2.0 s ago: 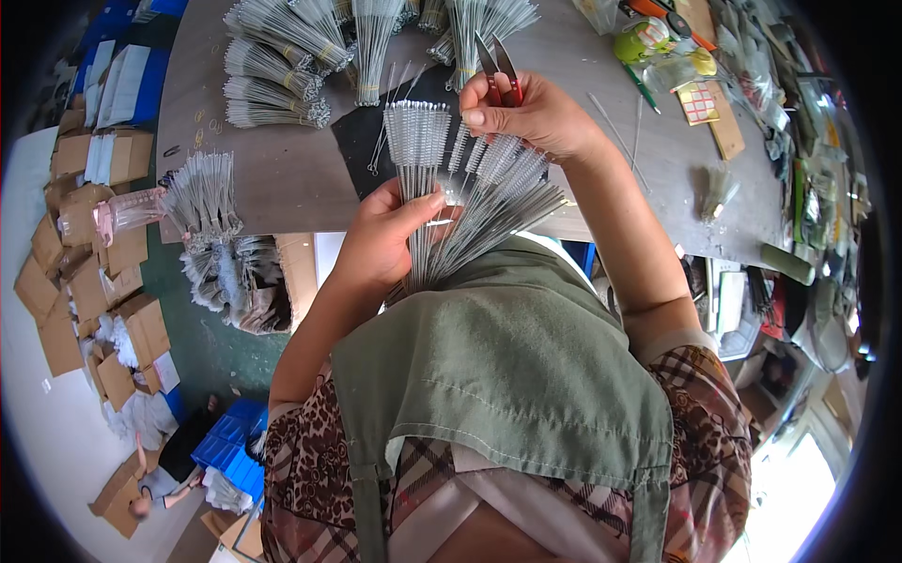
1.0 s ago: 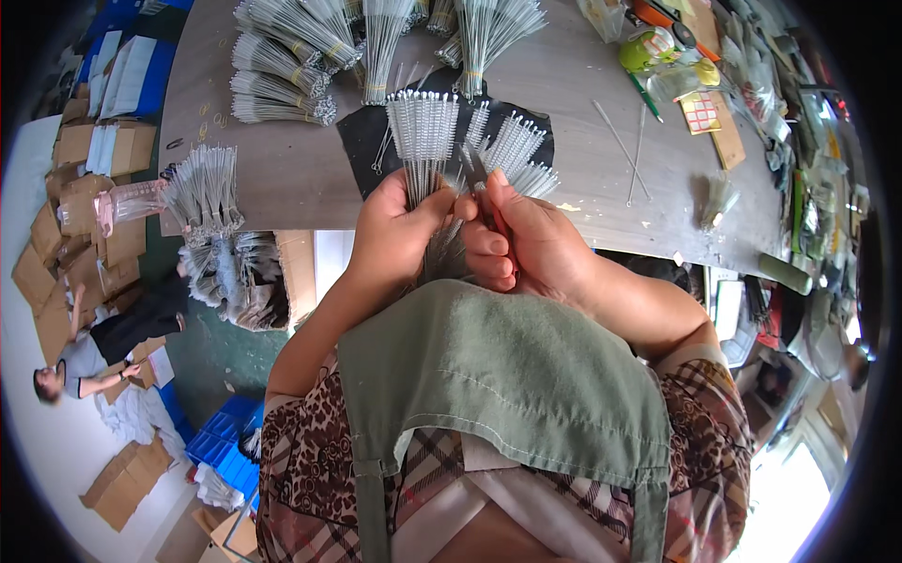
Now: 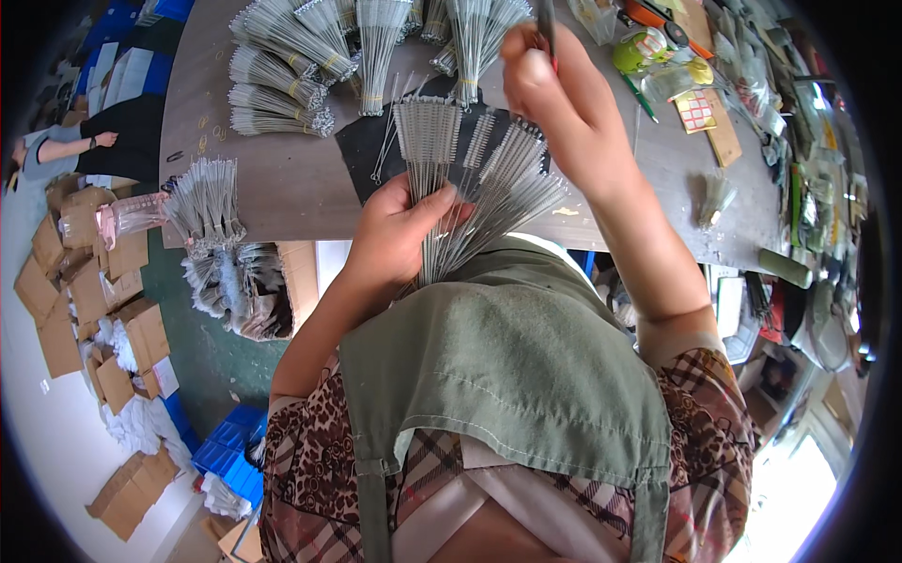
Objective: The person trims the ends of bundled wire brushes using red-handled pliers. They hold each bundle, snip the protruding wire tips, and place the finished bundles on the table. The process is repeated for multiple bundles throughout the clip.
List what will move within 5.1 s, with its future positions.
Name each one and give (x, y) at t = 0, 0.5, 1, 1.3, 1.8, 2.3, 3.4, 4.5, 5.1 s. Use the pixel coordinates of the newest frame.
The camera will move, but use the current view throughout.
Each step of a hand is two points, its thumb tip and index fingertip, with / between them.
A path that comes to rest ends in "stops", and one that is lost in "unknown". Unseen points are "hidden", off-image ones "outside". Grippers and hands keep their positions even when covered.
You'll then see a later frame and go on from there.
red-handled snips: (547, 35) (487, 74) (490, 77) (501, 74) (495, 80) (496, 75) (489, 80) (507, 107) (503, 96)
bundle of wire brushes: (462, 186) (463, 183) (469, 182) (469, 182) (471, 183) (475, 186) (481, 190) stops
left hand: (450, 186)/(455, 186) (446, 189)/(447, 181) (455, 189)/(455, 178) (446, 187)/(448, 177) (454, 188)/(456, 178) (457, 185)/(459, 176) (466, 196)/(465, 184) (452, 187)/(454, 183) (447, 181)/(453, 185)
right hand: (509, 66)/(494, 77) (476, 121)/(473, 107) (477, 116)/(475, 103) (483, 115)/(485, 108) (476, 116)/(479, 114) (480, 114)/(474, 109) (469, 120)/(483, 117) (487, 130)/(491, 130) (478, 136)/(478, 124)

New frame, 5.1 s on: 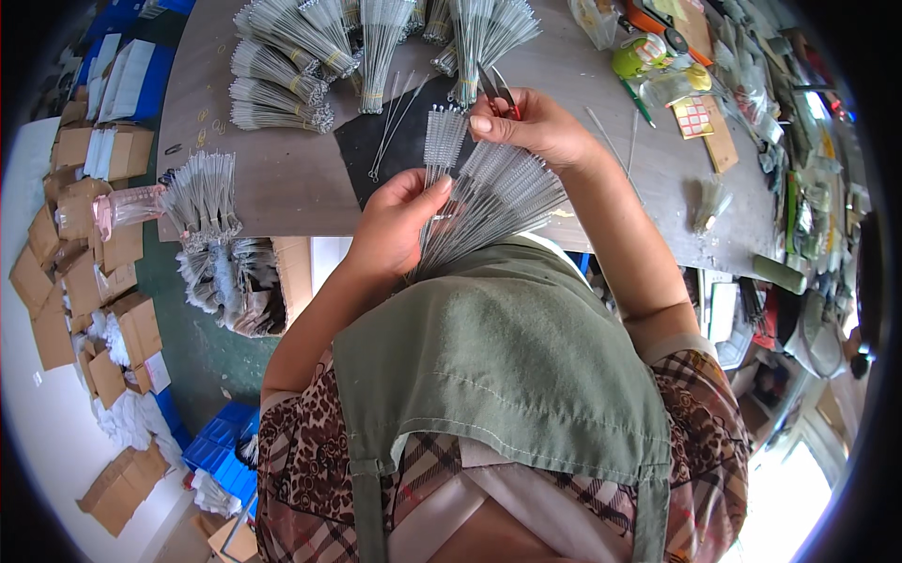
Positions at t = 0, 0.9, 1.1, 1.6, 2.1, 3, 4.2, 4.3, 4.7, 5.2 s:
red-handled snips: (500, 96) (494, 100) (496, 101) (494, 104) (463, 155) (517, 155) (535, 165) (535, 163) (500, 114) (468, 101)
bundle of wire brushes: (476, 190) (480, 199) (481, 200) (477, 200) (460, 212) (334, 308) hidden hidden hidden hidden
bundle of wire brushes: (376, 51) (376, 51) (376, 51) (376, 51) (376, 51) (376, 51) (389, 40) (387, 41) (385, 84) (390, 129)
left hand: (444, 178)/(449, 183) (450, 195)/(442, 194) (442, 191)/(442, 191) (436, 192)/(443, 190) (441, 214)/(434, 220) (356, 293)/(359, 301) (396, 103)/(368, 92) (398, 102)/(374, 88) (433, 139)/(419, 114) (424, 144)/(422, 113)
right hand: (474, 134)/(475, 123) (475, 142)/(464, 124) (479, 146)/(471, 129) (476, 142)/(469, 130) (451, 176)/(455, 180) (508, 163)/(506, 172) (525, 173)/(519, 182) (525, 171)/(520, 181) (477, 133)/(472, 124) (433, 180)/(414, 91)

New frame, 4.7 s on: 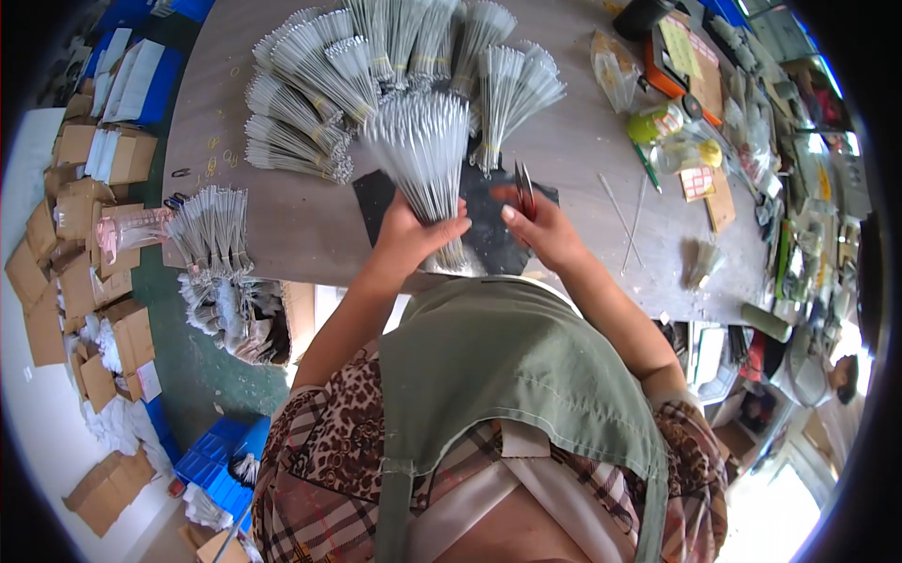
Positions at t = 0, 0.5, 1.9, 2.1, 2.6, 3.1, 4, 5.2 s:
red-handled snips: (526, 193) (510, 208) (504, 316) (523, 338) (505, 321) (506, 317) (516, 275) (514, 251)
bundle of wire brushes: (427, 172) (438, 236) (431, 364) (435, 372) (434, 361) (436, 347) hidden (441, 329)
left hand: (463, 221)/(449, 190) (455, 227)/(454, 193) (417, 337)/(417, 299) (420, 341)/(423, 306) (438, 356)/(448, 309) (422, 344)/(432, 305) unknown
right hand: (503, 213)/(497, 199) (473, 284)/(458, 187) (517, 333)/(510, 312) (567, 339)/(542, 343) (520, 313)/(515, 344) (513, 307)/(519, 339) (510, 306)/(530, 269) (507, 280)/(507, 247)

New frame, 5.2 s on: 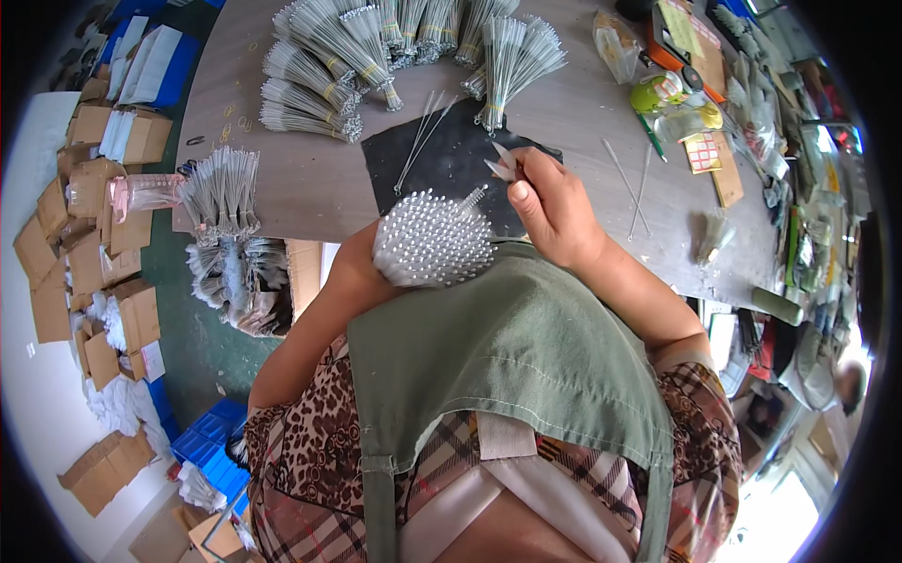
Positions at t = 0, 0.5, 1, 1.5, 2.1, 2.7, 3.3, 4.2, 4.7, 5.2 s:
red-handled snips: (509, 167) (518, 172) (645, 101) (631, 122) (545, 132) (536, 174) (521, 199) (527, 191) (515, 205) (512, 211)
bundle of wire brushes: (434, 241) (441, 231) (424, 203) (429, 168) (417, 152) (414, 175) (414, 191) (415, 200) (406, 209) (417, 219)
single wire brush: (472, 198) (476, 195) (642, 101) hidden hidden (670, 182) stops
left hand: (429, 273)/(413, 225) (437, 273)/(426, 222) (440, 238)/(430, 186) (441, 190)/(427, 142) (434, 173)/(413, 128) (421, 178)/(415, 141) (426, 198)/(414, 153) (426, 208)/(411, 166) (408, 199)/(388, 166) (414, 208)/(398, 172)
right hand: (501, 191)/(503, 168) (492, 174)/(496, 171) (635, 98)/(640, 109) (619, 118)/(612, 128) (554, 137)/(529, 152) (556, 178)/(517, 212) (550, 187)/(515, 239) (562, 177)/(521, 239) (538, 222)/(526, 228) (532, 226)/(526, 222)

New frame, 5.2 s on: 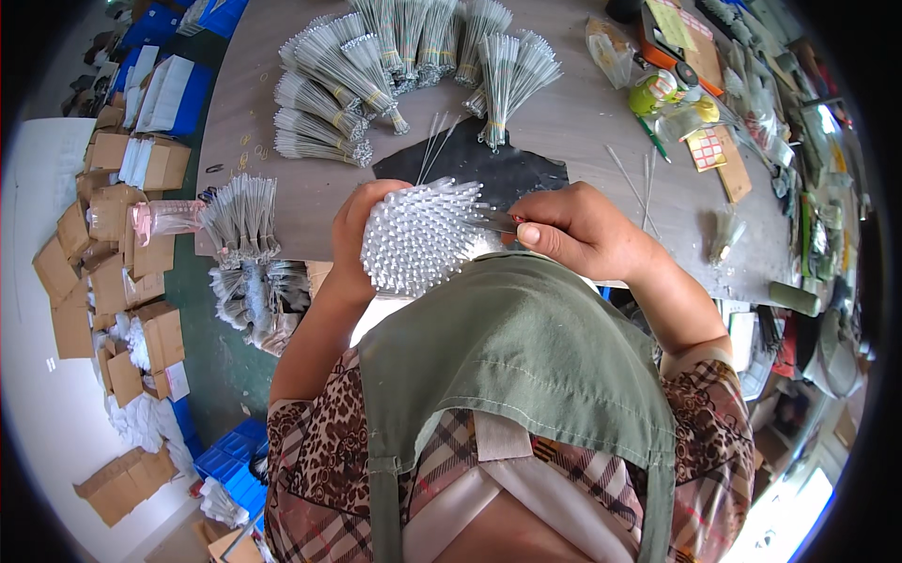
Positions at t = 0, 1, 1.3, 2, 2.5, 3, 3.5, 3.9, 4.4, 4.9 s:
red-handled snips: (505, 222) (510, 212) (507, 210) (509, 204) (517, 199) (502, 227) (501, 233) (510, 208) (497, 228) (493, 232)
bundle of wire brushes: (421, 236) (421, 227) (422, 227) (420, 222) (411, 203) (419, 224) (423, 231) (409, 207) (406, 214) (409, 217)
left hand: (419, 226)/(401, 193) (415, 230)/(397, 186) (417, 232)/(399, 186) (417, 228)/(395, 179) (409, 205)/(412, 172) (419, 227)/(401, 180) (416, 220)/(408, 183) (416, 213)/(396, 175) (409, 197)/(383, 167) (409, 198)/(383, 168)
right hand: (522, 234)/(521, 231) (534, 216)/(535, 217) (528, 216)/(532, 214) (531, 208)/(534, 212) (537, 201)/(527, 234) (527, 229)/(542, 241) (527, 238)/(531, 239) (534, 215)/(531, 228) (527, 238)/(520, 247) (521, 241)/(517, 248)

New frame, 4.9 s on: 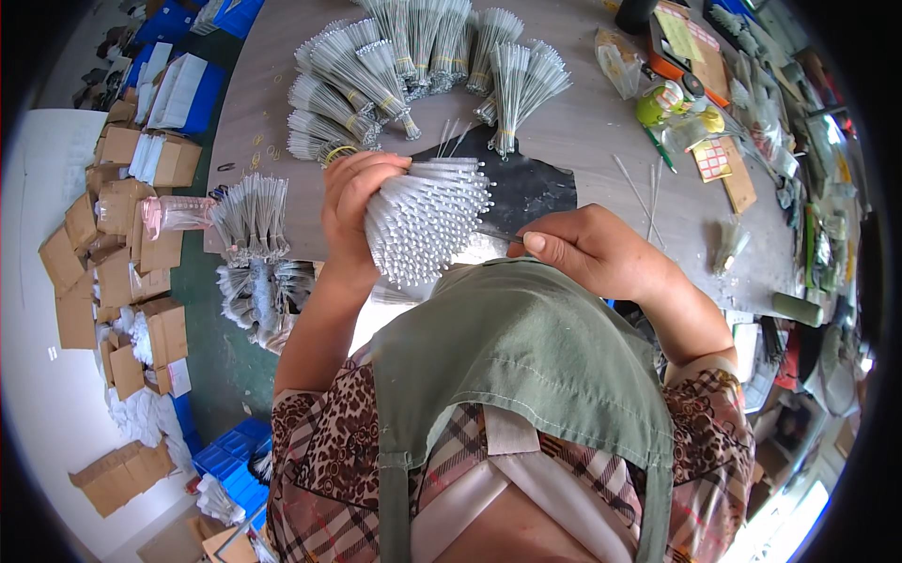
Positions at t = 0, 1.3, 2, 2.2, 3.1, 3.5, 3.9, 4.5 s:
red-handled snips: (503, 236) (495, 168) (535, 165) (529, 190) (565, 224) (561, 218) (567, 198) (555, 194)
bundle of wire brushes: (423, 220) (382, 163) (474, 173) (466, 200) (492, 229) (486, 222) (483, 206) (472, 204)
left hand: (423, 202)/(399, 171) (433, 179)/(414, 157) (479, 243)/(436, 168) (509, 267)/(490, 197) (513, 255)/(510, 214) (519, 257)/(504, 201) (504, 227)/(492, 187) (490, 213)/(479, 179)
right hand: (530, 245)/(526, 252) (462, 189)/(461, 160) (489, 234)/(493, 137) (490, 261)/(486, 159) (523, 288)/(512, 190) (514, 281)/(508, 177) (513, 272)/(511, 166) (501, 264)/(501, 166)

